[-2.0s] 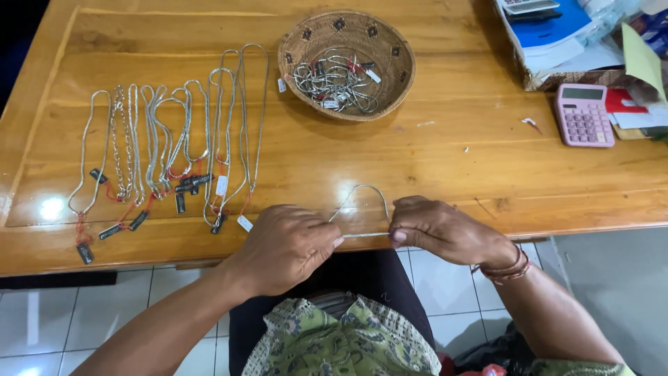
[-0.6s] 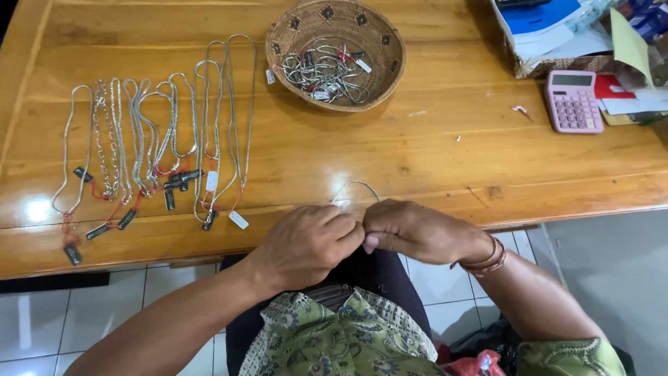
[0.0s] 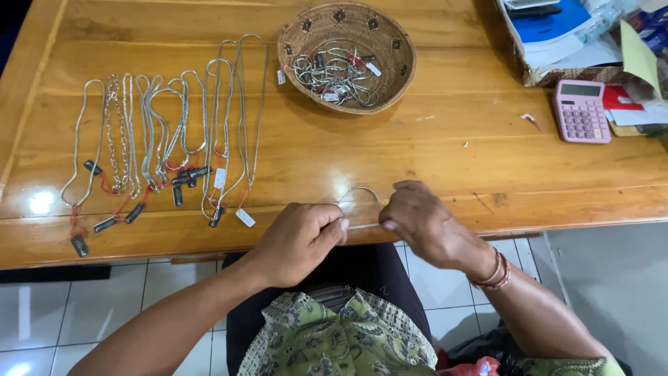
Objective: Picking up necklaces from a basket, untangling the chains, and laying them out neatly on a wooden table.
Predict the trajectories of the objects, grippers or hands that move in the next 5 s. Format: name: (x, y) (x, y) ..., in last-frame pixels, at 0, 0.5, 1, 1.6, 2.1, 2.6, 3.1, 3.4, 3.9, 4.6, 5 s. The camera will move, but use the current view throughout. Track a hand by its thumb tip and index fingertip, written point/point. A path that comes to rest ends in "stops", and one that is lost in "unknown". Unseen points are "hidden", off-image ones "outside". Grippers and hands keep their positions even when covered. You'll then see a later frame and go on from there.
silver chain necklace with dark tag: (361, 226) (362, 225) (358, 227) (358, 215) (372, 227) (373, 246) (377, 216) (394, 163) (362, 184) (355, 185) (350, 189)
small purple polishing cloth: hidden hidden (368, 238) (363, 240) (375, 251) (401, 252) (422, 224) (446, 173) (382, 184) (377, 191) (370, 200)
left hand: (347, 222)/(338, 242) (347, 220)/(345, 241) (349, 220)/(345, 240) (364, 215)/(352, 243) (354, 222)/(344, 249) (351, 242)/(343, 259) (341, 212)/(338, 230) (358, 164)/(351, 184) (350, 177)/(350, 185) (340, 179)/(336, 188) (337, 181)/(334, 189)
right hand: (382, 226)/(384, 225) (375, 228)/(382, 225) (375, 235)/(354, 229) (368, 226)/(356, 238) (383, 240)/(385, 263) (403, 239)/(403, 267) (420, 219)/(425, 239) (448, 158)/(457, 182) (377, 174)/(385, 193) (377, 182)/(368, 195) (369, 187)/(354, 200)

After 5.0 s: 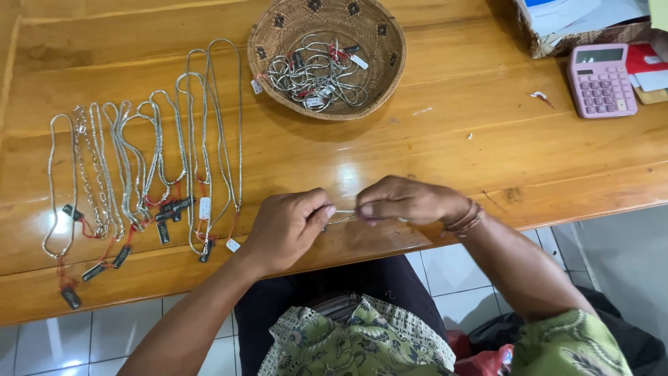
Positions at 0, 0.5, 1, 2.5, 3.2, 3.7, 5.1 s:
silver chain necklace with dark tag: (345, 213) (347, 212) (361, 217) (342, 219) (309, 201) (339, 222) (335, 224)
small purple polishing cloth: (369, 219) (381, 209) (391, 216) (380, 221) (365, 242) (367, 237) (364, 212)
left hand: (329, 209)/(327, 217) (309, 211)/(308, 219) (352, 219)/(343, 232) (316, 223)/(313, 237) (342, 229)/(335, 242) (331, 226)/(328, 244) (323, 229)/(323, 252)
right hand: (366, 207)/(352, 220) (378, 197)/(383, 218) (383, 208)/(395, 225) (375, 209)/(370, 229) (348, 232)/(357, 248) (350, 234)/(365, 240) (358, 215)/(366, 208)

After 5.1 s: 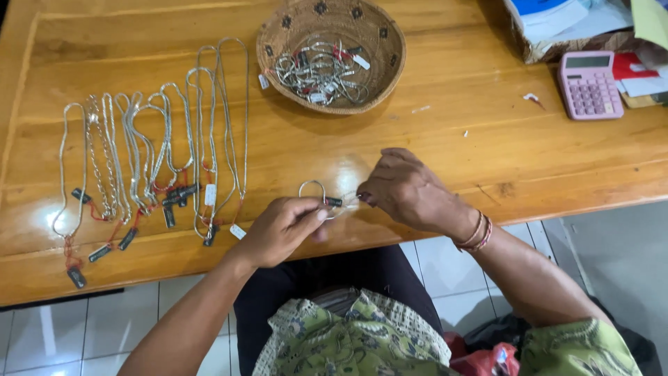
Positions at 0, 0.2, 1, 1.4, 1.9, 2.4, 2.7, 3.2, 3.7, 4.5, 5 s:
silver chain necklace with dark tag: (336, 208) (313, 185) (321, 195) (339, 209) (338, 209) (336, 205) (336, 205) (346, 214) (337, 209) (336, 210) (335, 216)
small purple polishing cloth: (364, 197) (365, 204) (367, 236) (370, 220) (375, 210) (346, 225) (352, 222) (361, 233) (364, 246) (365, 240) (361, 233)
left hand: (325, 211)/(324, 233) (343, 208)/(341, 226) (348, 226)/(330, 242) (333, 219)/(322, 238) (323, 217)/(315, 231) (333, 217)/(334, 237) (343, 215)/(343, 235) (336, 215)/(326, 236) (347, 227)/(339, 247) (345, 231)/(331, 248) (324, 222)/(320, 239)
right hand: (359, 200)/(366, 194) (344, 220)/(356, 216) (354, 226)/(374, 237) (353, 213)/(366, 227) (369, 202)/(376, 218) (351, 227)/(332, 215) (344, 227)/(340, 224) (359, 223)/(362, 238) (356, 234)/(362, 254) (358, 232)/(366, 249) (354, 227)/(359, 239)

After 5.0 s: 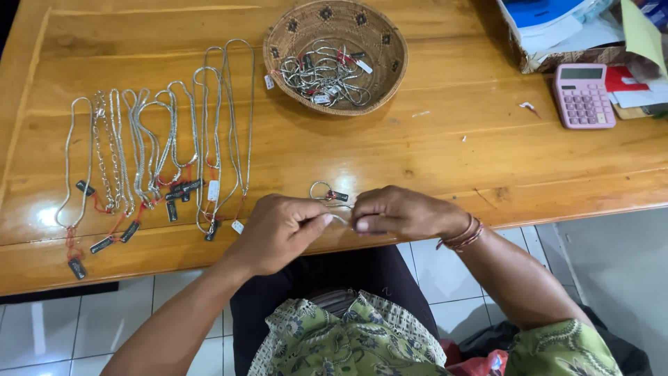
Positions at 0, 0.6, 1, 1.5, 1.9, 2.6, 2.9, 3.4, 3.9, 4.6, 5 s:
silver chain necklace with dark tag: (337, 212) (342, 215) (329, 202) (346, 212) (355, 219) (357, 219) (354, 215) (346, 218) (351, 218) (374, 190) (362, 207)
small purple polishing cloth: (362, 230) (378, 215) (357, 240) (382, 223) (384, 225) (389, 232) (384, 228) (372, 227) (384, 223) (411, 192) (379, 211)
left hand: (326, 218)/(323, 234) (330, 229)/(330, 237) (346, 226)/(341, 232) (341, 231)/(339, 235) (350, 240)/(351, 246) (347, 229)/(340, 237) (340, 227)/(335, 235) (333, 228)/(324, 237) (326, 226)/(321, 236) (359, 185)/(337, 209) (353, 195)/(331, 217)
right hand: (356, 224)/(360, 236) (373, 215)/(380, 223) (349, 232)/(360, 241) (370, 215)/(382, 226) (378, 217)/(387, 230) (380, 224)/(387, 234) (374, 223)/(385, 234) (363, 228)/(376, 232) (375, 219)/(389, 227) (396, 188)/(413, 195) (368, 206)/(383, 215)

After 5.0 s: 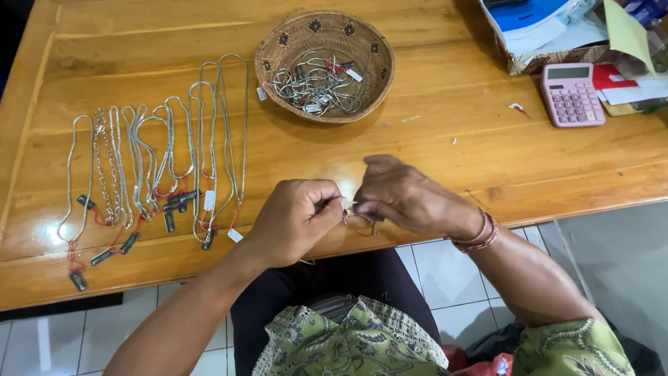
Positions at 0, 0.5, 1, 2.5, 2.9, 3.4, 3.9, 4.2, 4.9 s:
silver chain necklace with dark tag: (351, 211) (350, 215) (350, 215) (352, 207) (350, 211) (352, 164) (339, 188) (342, 208) (339, 201)
small purple polishing cloth: (368, 214) (382, 221) (388, 218) (381, 210) (375, 210) (413, 178) (378, 193) (378, 199) (352, 207)
left hand: (341, 200)/(321, 222) (332, 212)/(316, 229) (330, 214)/(312, 235) (327, 208)/(319, 229) (333, 211)/(319, 235) (304, 157)/(305, 184) (302, 197)/(304, 208) (319, 217)/(321, 229) (330, 197)/(337, 212)
right hand: (357, 210)/(372, 218) (368, 211)/(379, 231) (375, 210)/(386, 226) (370, 206)/(388, 214) (367, 214)/(377, 212) (401, 173)/(409, 186) (369, 188)/(376, 195) (374, 190)/(370, 199) (358, 195)/(337, 197)

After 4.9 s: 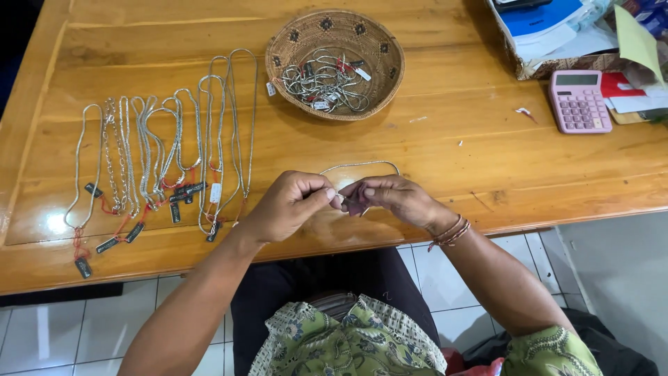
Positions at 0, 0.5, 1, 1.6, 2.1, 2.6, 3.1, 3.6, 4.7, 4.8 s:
silver chain necklace with dark tag: (344, 196) (347, 193) (351, 191) (346, 203) (346, 205) (348, 218) (348, 168) (348, 168) (337, 170) (341, 172)
small purple polishing cloth: (357, 203) (352, 201) (346, 210) (360, 219) (373, 224) (386, 217) (380, 233) (367, 233) (370, 221) (370, 221)
left hand: (337, 191)/(343, 207) (336, 193)/(342, 208) (342, 195)/(341, 215) (332, 199)/(328, 220) (321, 198)/(317, 218) (317, 222)/(322, 233) (355, 221)/(355, 234) (350, 220)/(324, 236) (353, 223)/(359, 234) (351, 213)/(352, 232)
right hand: (364, 191)/(343, 192) (358, 196)/(337, 193) (353, 200)/(338, 183) (362, 208)/(357, 225) (371, 211)/(371, 231) (382, 203)/(386, 224) (372, 220)/(376, 240) (361, 220)/(366, 239) (363, 210)/(370, 228) (362, 209)/(370, 227)

